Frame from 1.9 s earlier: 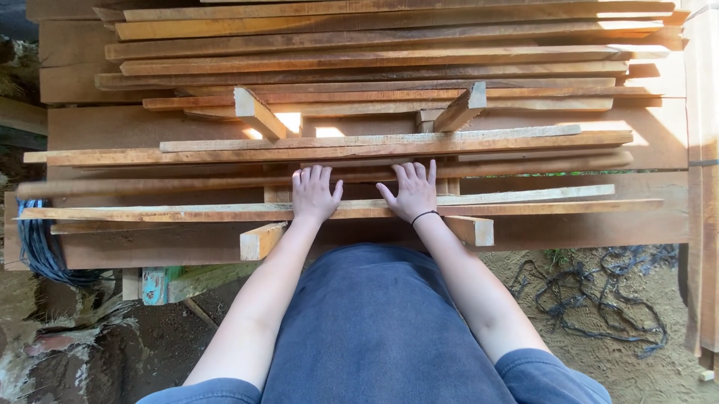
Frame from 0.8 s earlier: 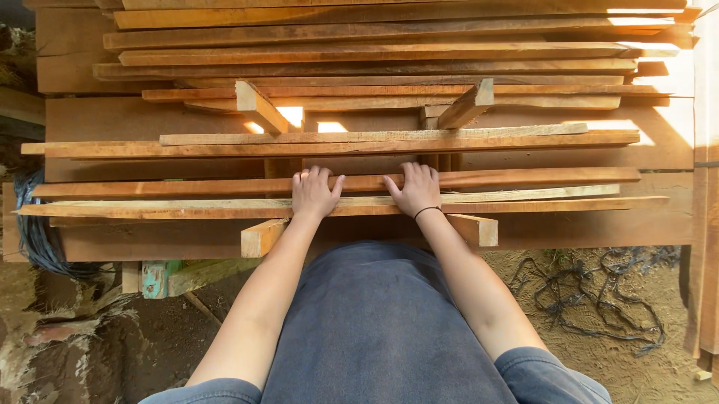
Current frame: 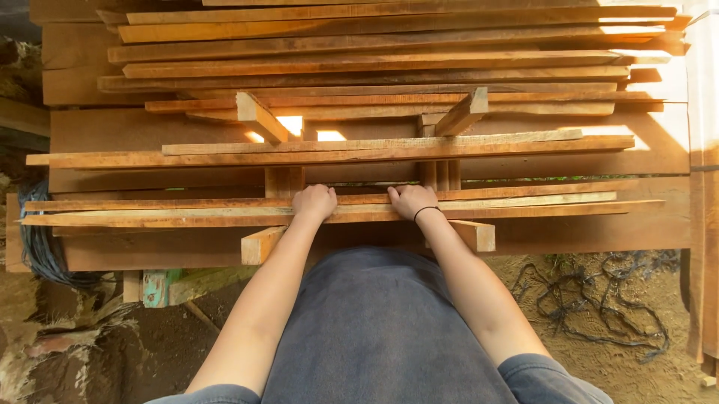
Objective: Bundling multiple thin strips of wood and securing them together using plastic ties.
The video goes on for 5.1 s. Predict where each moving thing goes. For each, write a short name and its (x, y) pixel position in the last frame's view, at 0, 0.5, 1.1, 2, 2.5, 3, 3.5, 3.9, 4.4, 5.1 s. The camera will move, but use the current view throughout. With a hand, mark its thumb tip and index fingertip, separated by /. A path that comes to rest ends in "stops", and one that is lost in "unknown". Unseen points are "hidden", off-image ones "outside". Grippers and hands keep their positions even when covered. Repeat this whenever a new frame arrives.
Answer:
dark-edged wood strip: hidden hidden hidden hidden hidden hidden hidden (350, 169) (351, 174) (351, 200)
left hand: (330, 192)/(326, 201) (343, 184)/(333, 155) (343, 186)/(328, 170) (340, 188)/(326, 174) (338, 184)/(327, 188) (335, 184)/(328, 188) (343, 185)/(326, 159) (346, 185)/(325, 162) (343, 183)/(328, 173) (339, 192)/(331, 198)
right hand: (391, 189)/(395, 195) (387, 188)/(407, 152) (386, 184)/(397, 166) (384, 185)/(400, 171) (383, 181)/(393, 181) (383, 184)/(393, 183) (383, 183)/(400, 153) (383, 178)/(403, 157) (382, 180)/(401, 165) (385, 199)/(397, 192)

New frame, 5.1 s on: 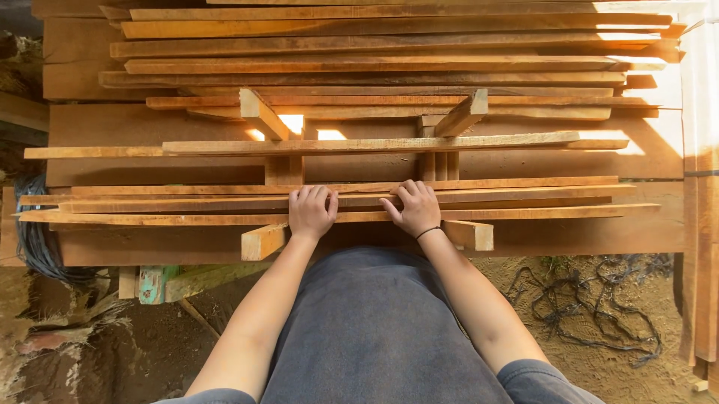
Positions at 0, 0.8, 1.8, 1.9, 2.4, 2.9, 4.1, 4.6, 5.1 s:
short pale wood strip: (372, 145) (372, 145) (372, 145) (372, 145) (372, 145) (372, 145) (372, 145) (368, 143) (369, 166)
left hand: (337, 193)/(329, 198) (341, 192)/(330, 204) (344, 199)/(335, 195) (343, 196)/(333, 195) (336, 179)/(330, 191) (340, 168)/(332, 186) (334, 184)/(328, 190) (335, 188)/(331, 185) (338, 186)/(327, 161)
right hand: (383, 201)/(394, 193) (373, 203)/(395, 204) (372, 210)/(382, 195) (372, 210)/(382, 197) (373, 197)/(384, 178) (372, 198)/(383, 191) (378, 170)/(385, 162) (369, 167)/(390, 137) (372, 170)/(383, 159)

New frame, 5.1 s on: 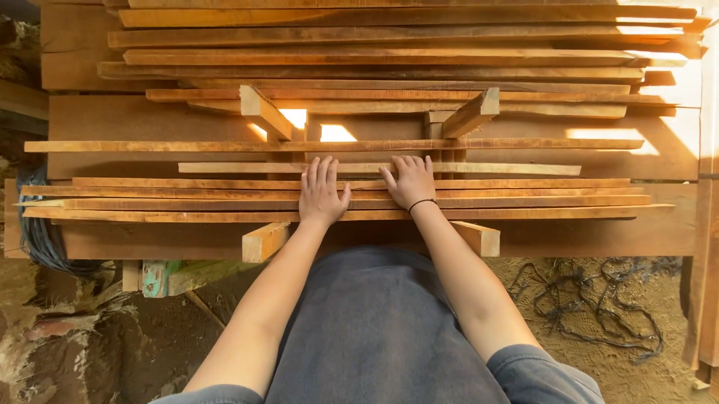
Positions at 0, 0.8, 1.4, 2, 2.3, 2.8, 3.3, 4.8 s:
long golden wood strip: (335, 146) (349, 147) (369, 164) (358, 187) (357, 186) (353, 184) (352, 185) (350, 194)
left hand: (346, 187)/(335, 162) (351, 186)/(333, 154) (351, 186)/(332, 155) (351, 191)/(348, 183) (348, 179)/(341, 185) (347, 177)/(337, 178) (347, 181)/(342, 177) (352, 162)/(339, 174)
right hand: (381, 170)/(392, 159) (370, 136)/(389, 151) (372, 175)/(383, 151) (383, 198)/(391, 182) (378, 195)/(393, 182) (369, 192)/(380, 176) (371, 192)/(378, 174) (383, 161)/(395, 170)

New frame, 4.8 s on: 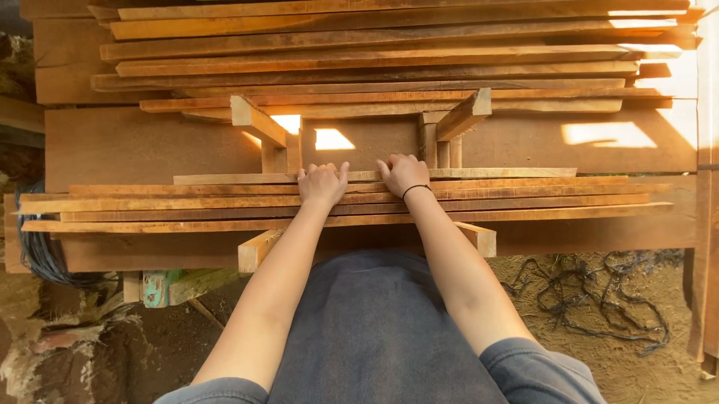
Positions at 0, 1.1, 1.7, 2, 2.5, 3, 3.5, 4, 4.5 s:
tapered orange wood strip: (347, 220) (347, 220) (330, 209) (341, 178) (330, 180) (338, 181) (344, 183) (339, 171) (339, 171)
dark-edged wood strip: (355, 209) (355, 209) (341, 199) (350, 169) (340, 170) (348, 172) (354, 173) (346, 160) (346, 160)
short pale wood strip: (375, 175) (368, 189) (368, 179) (373, 150) (365, 149) (368, 149) (371, 147) (366, 138) (366, 138)
long golden wood strip: (348, 199) (348, 199) (335, 193) (343, 162) (333, 162) (339, 162) (341, 163) (336, 149) (336, 149)
left hand: (346, 166)/(333, 177) (338, 195)/(335, 186) (325, 169)/(329, 194) (325, 134)/(328, 164) (319, 142)/(323, 169) (358, 157)/(342, 136) (358, 155)/(342, 132) (365, 152)/(342, 127) (188, 160)/(187, 143)
right hand: (378, 163)/(391, 172) (385, 227)/(375, 180) (394, 217)/(381, 169) (396, 189)/(385, 139) (374, 184)/(379, 137) (388, 177)/(381, 137) (383, 174)/(380, 133) (377, 180)/(379, 128) (198, 148)/(193, 153)

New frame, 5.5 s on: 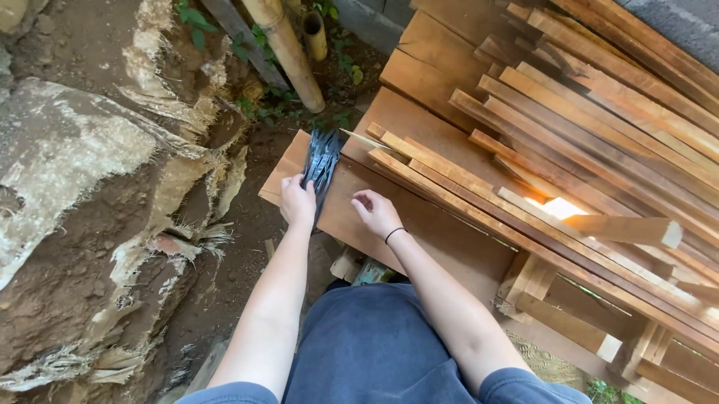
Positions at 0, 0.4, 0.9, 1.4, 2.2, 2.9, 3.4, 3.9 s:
black plastic tie: hidden (316, 186) (376, 164) (472, 120) (463, 135) (377, 173) (369, 186) (368, 182)
left hand: (312, 184)/(305, 179) (319, 183)/(316, 183) (354, 200)/(345, 197) (359, 212)/(349, 204) (379, 213)/(366, 201) (345, 206)/(339, 199) (338, 204)/(333, 201) (382, 199)/(378, 201)
right hand: (354, 204)/(355, 198) (354, 187)/(355, 180) (379, 165)/(375, 163) (526, 146)/(520, 141) (490, 174)/(488, 164) (385, 184)/(380, 175) (375, 204)/(377, 192) (369, 188)/(368, 187)

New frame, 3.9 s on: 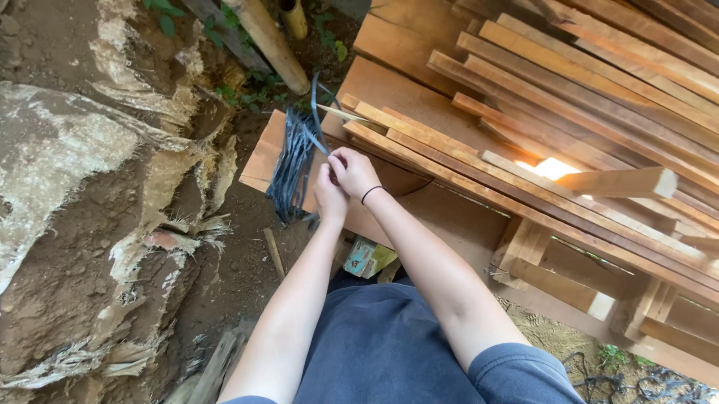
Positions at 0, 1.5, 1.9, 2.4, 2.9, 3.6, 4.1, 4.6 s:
black plastic tie: (328, 155) (440, 213) (446, 205) (511, 187) (501, 184) (504, 177) (501, 181) (506, 191)
left hand: (344, 171)/(341, 174) (422, 205)/(414, 206) (460, 215)/(458, 213) (493, 216)/(491, 222) (523, 212)/(524, 213) (514, 169)/(511, 172) (503, 174)/(495, 172) (499, 180)/(493, 182)
right hand: (330, 161)/(330, 161) (482, 163)/(483, 165) (491, 167)/(487, 169) (502, 168)/(496, 164) (499, 173)/(491, 168) (508, 175)/(502, 171) (508, 173)/(504, 173) (523, 181)/(516, 169)

